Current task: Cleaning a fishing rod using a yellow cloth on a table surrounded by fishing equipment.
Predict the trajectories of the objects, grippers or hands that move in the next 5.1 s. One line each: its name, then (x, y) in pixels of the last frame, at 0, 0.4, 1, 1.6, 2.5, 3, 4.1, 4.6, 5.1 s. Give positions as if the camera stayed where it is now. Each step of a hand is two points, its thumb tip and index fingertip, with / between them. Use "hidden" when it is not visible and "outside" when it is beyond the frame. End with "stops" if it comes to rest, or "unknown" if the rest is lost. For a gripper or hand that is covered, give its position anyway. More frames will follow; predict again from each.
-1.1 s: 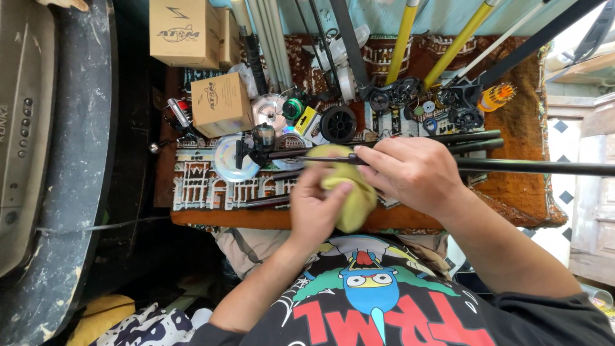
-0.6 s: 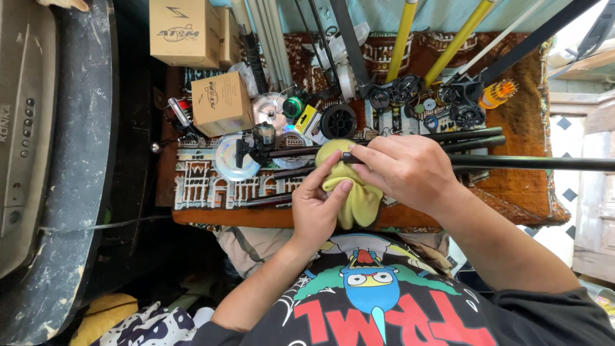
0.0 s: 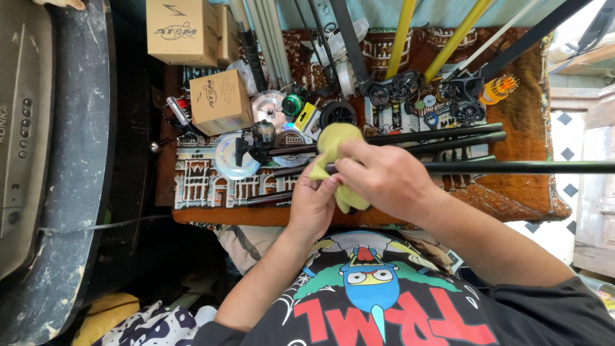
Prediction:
black fishing rod section: (504, 167) (478, 165) (366, 170) (261, 171) (201, 170) (298, 165) (338, 169) (287, 176) (295, 171)
yellow cloth: (340, 161) (306, 164) (300, 164) (311, 159) (375, 159) (324, 155) (344, 156) (360, 162) (352, 160)
left hand: (333, 176)/(328, 152) (278, 160)/(283, 152) (276, 161)/(275, 159) (301, 169)/(293, 155) (389, 186)/(370, 158) (315, 164)/(304, 153) (342, 166)/(325, 150) (362, 173)/(348, 156) (351, 170)/(338, 155)
right hand: (341, 169)/(341, 166) (370, 166)/(359, 151) (386, 176)/(392, 156) (412, 171)/(425, 154) (408, 159)/(399, 151) (481, 145)/(491, 131) (397, 165)/(374, 159) (419, 154)/(397, 163) (489, 171)/(445, 147)

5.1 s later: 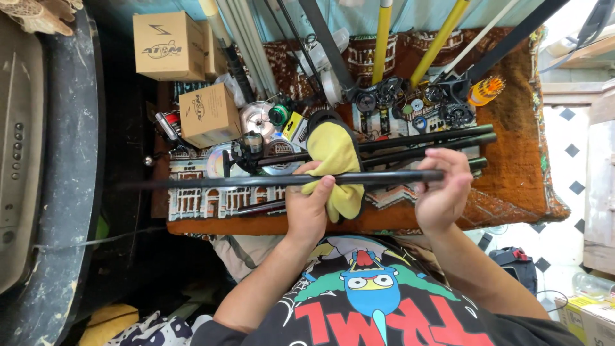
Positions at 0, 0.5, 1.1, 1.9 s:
black fishing rod section: (279, 181) (232, 183) (377, 173) (476, 157)
yellow cloth: (334, 167) (373, 172) (337, 166) (266, 157)
left hand: (333, 177)/(321, 163) (379, 190)/(364, 168) (340, 173)/(327, 161) (236, 143)/(229, 146)
right hand: (469, 172)/(427, 150) (415, 170)/(397, 175) (402, 169)/(386, 157) (484, 148)/(462, 147)

